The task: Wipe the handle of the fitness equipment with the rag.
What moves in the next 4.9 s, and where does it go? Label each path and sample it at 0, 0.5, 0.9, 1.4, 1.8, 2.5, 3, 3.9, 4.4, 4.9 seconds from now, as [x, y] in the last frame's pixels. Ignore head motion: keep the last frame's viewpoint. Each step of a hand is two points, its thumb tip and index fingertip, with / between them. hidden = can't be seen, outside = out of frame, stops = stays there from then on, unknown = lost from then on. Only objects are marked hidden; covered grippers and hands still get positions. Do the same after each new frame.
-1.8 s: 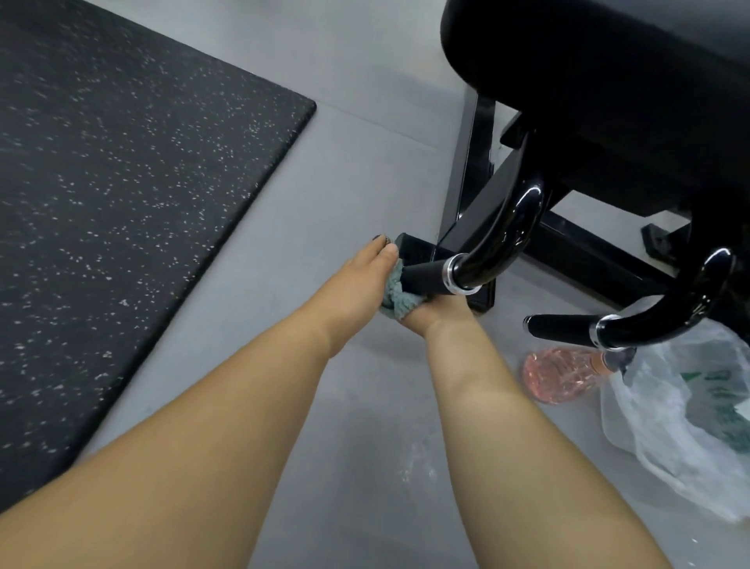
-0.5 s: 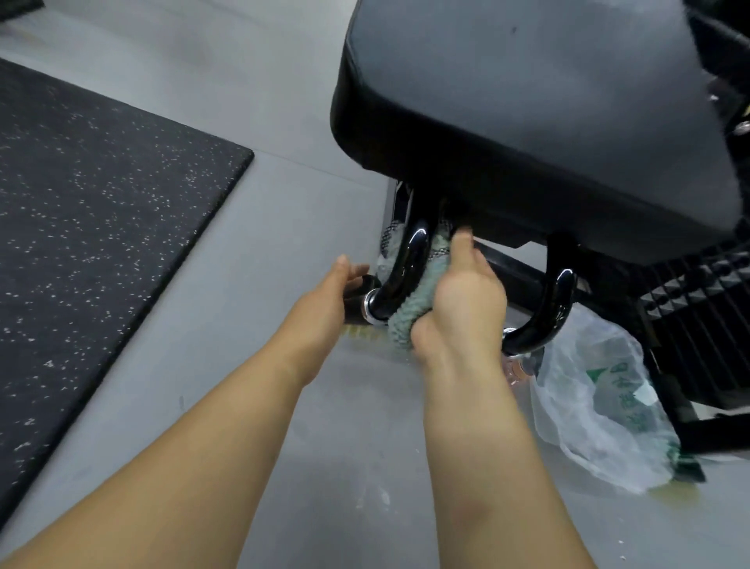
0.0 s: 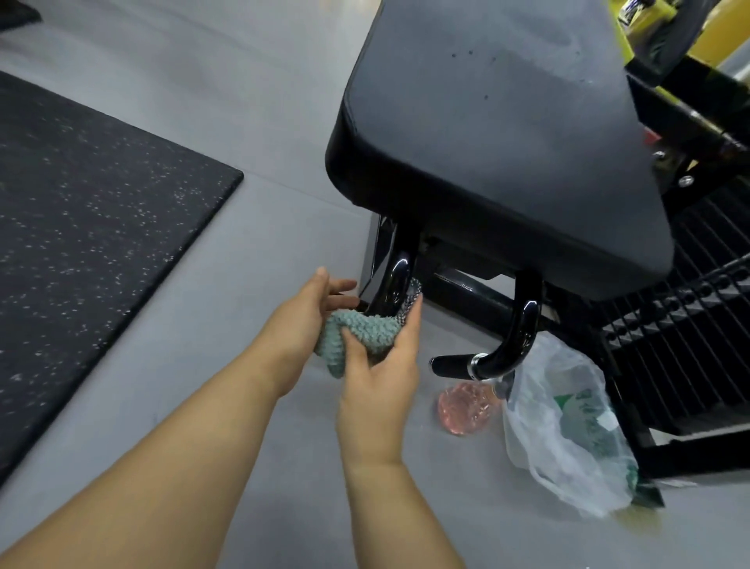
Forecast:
green knitted rag: [385, 308] [373, 298] [353, 329] [359, 362] [354, 358] [345, 351] [321, 330] [363, 363] [470, 375] [452, 397]
left hand: [325, 267]/[366, 284] [335, 261]/[374, 284] [322, 281]/[357, 298] [318, 307]/[336, 311] [309, 304]/[325, 308] [294, 295]/[316, 301] [313, 310]/[337, 314] [324, 360]/[337, 362] [466, 350]/[478, 357] [452, 354]/[476, 360]

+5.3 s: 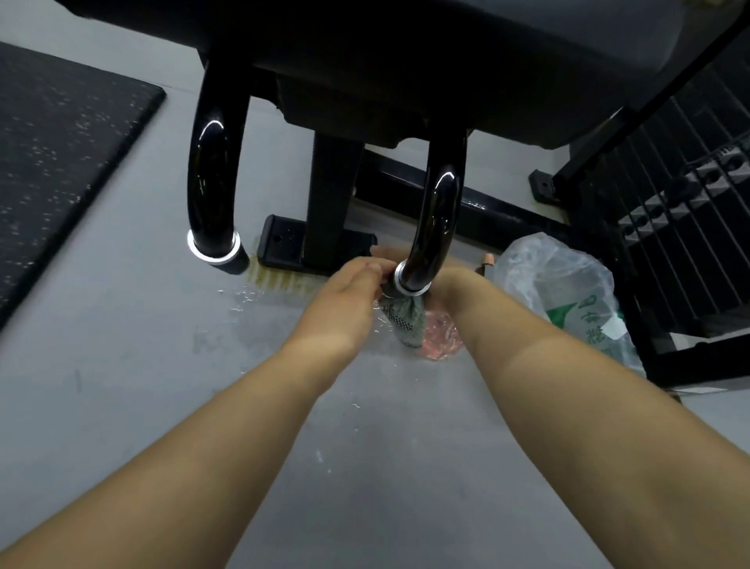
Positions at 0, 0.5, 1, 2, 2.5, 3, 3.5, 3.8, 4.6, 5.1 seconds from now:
green knitted rag: [403, 314] [392, 309] [426, 320] [427, 213] [422, 267] [429, 236] [415, 318] [396, 276] [397, 310] [404, 320]
left hand: [376, 261]/[410, 266] [374, 257]/[409, 267] [383, 213]/[395, 198] [348, 218]/[391, 232] [367, 249]/[399, 250] [368, 243]/[402, 248] [350, 243]/[383, 248] [338, 249]/[358, 264] [400, 254]/[425, 230] [403, 271]/[420, 236]
right hand: [388, 264]/[376, 256] [386, 281]/[369, 288] [432, 257]/[393, 261] [410, 147]/[427, 176] [384, 254]/[408, 229] [430, 196]/[426, 195] [437, 233]/[426, 217] [392, 233]/[377, 231] [393, 246]/[376, 267] [391, 286]/[361, 295]

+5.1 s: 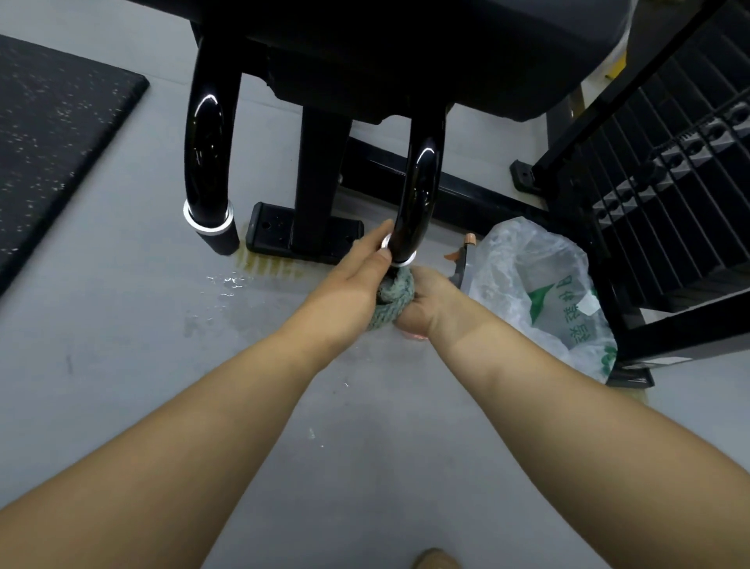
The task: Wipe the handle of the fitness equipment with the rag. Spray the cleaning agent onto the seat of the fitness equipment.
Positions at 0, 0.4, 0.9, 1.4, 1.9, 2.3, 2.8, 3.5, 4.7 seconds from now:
green knitted rag: [393, 297] [385, 365] [351, 343] [262, 289] hidden hidden outside outside outside
pink spray bottle: [429, 307] [429, 307] [442, 299] [489, 251] hidden hidden hidden hidden hidden
left hand: [391, 243]/[406, 210] [397, 331]/[394, 326] [346, 310]/[350, 306] [271, 241]/[287, 251] unknown
right hand: [380, 264]/[351, 274] [408, 307]/[360, 329] [426, 296]/[466, 249] [464, 279]/[470, 266] unknown

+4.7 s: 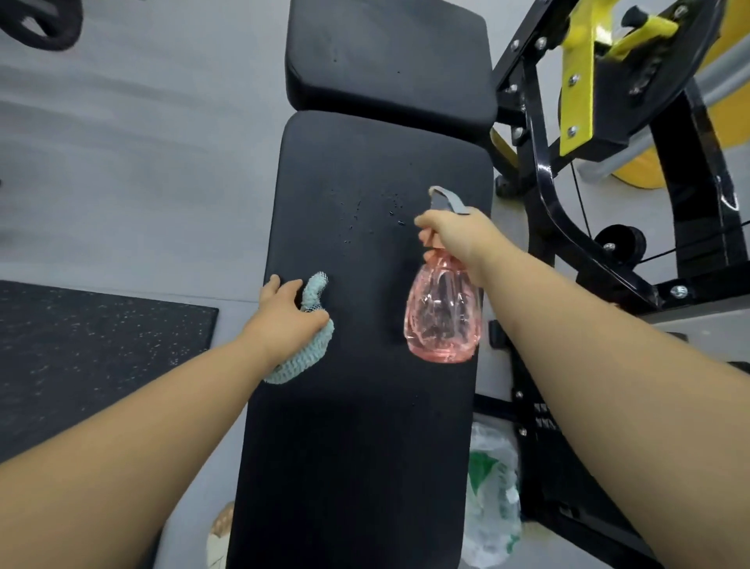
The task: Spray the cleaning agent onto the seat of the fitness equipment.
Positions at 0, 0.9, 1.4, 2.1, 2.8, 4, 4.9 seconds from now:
green knitted rag: [305, 340] [255, 475] outside outside outside [305, 202] [318, 155]
pink spray bottle: [443, 299] outside outside outside outside [430, 290] [438, 49]
left hand: [320, 308]/[300, 273] [271, 440]/[270, 425] outside/[335, 515] [331, 563]/[340, 550] outside/[336, 545] [321, 178]/[324, 176] [332, 138]/[323, 136]
right hand: [420, 223]/[423, 226] [318, 493]/[321, 493] outside [411, 524]/[409, 518] outside [423, 193]/[423, 201] outside

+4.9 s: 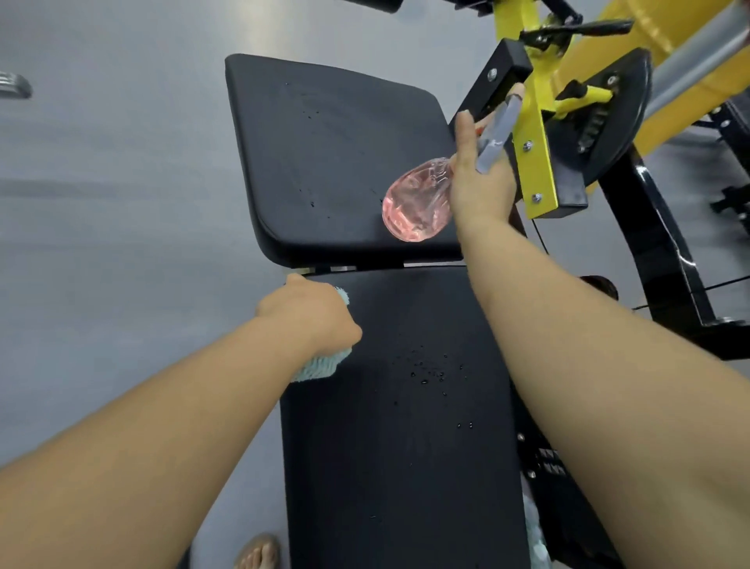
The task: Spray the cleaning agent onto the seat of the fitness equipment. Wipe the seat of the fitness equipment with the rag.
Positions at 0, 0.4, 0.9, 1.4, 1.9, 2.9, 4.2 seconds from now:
green knitted rag: [328, 346] [329, 345] [332, 329] [403, 391] [466, 476] [405, 483] [417, 280]
pink spray bottle: [431, 191] [418, 185] [411, 199] stops
left hand: [341, 324]/[328, 320] [346, 322]/[329, 313] [331, 302]/[342, 291] [367, 358]/[387, 351] [427, 430]/[432, 407] [373, 444]/[398, 452] [310, 387]/[291, 342]
right hand: [467, 108]/[454, 150] [403, 158]/[433, 150] [407, 241]/[426, 227] [413, 398]/[418, 385] [512, 494]/[463, 432] [384, 476]/[418, 424] [412, 279]/[419, 261]

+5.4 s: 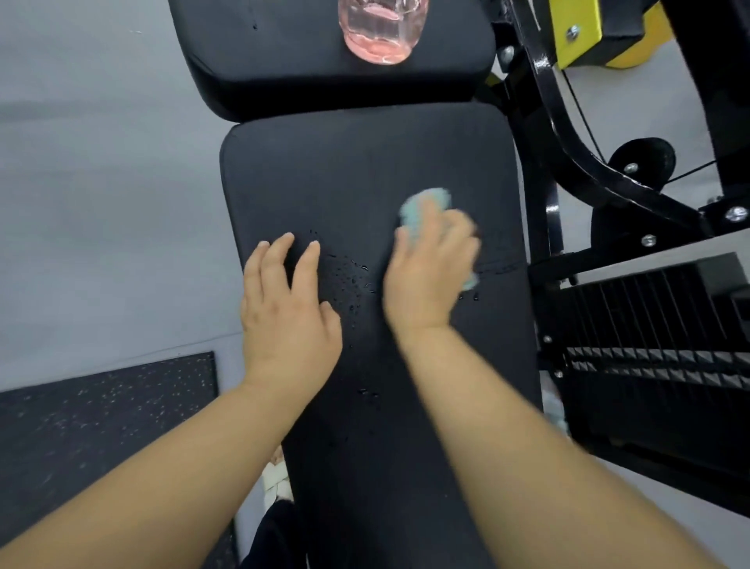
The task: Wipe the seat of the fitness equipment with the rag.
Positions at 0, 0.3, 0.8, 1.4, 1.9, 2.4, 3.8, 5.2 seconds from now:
green knitted rag: [429, 221] [481, 234] [337, 276] [399, 219] [511, 279] [508, 336] [296, 497] [444, 406]
left hand: [316, 303]/[304, 244] [279, 317]/[252, 258] [238, 329]/[267, 284] [227, 342]/[238, 308] [353, 375]/[333, 332] [401, 422]/[374, 372] [249, 516]/[261, 475] [419, 546]/[401, 492]
right hand: [406, 228]/[427, 201] [468, 249]/[476, 212] [346, 294]/[324, 258] [398, 241]/[400, 199] [498, 293]/[511, 259] [504, 352]/[502, 317] [302, 501]/[261, 506] [437, 419]/[437, 385]

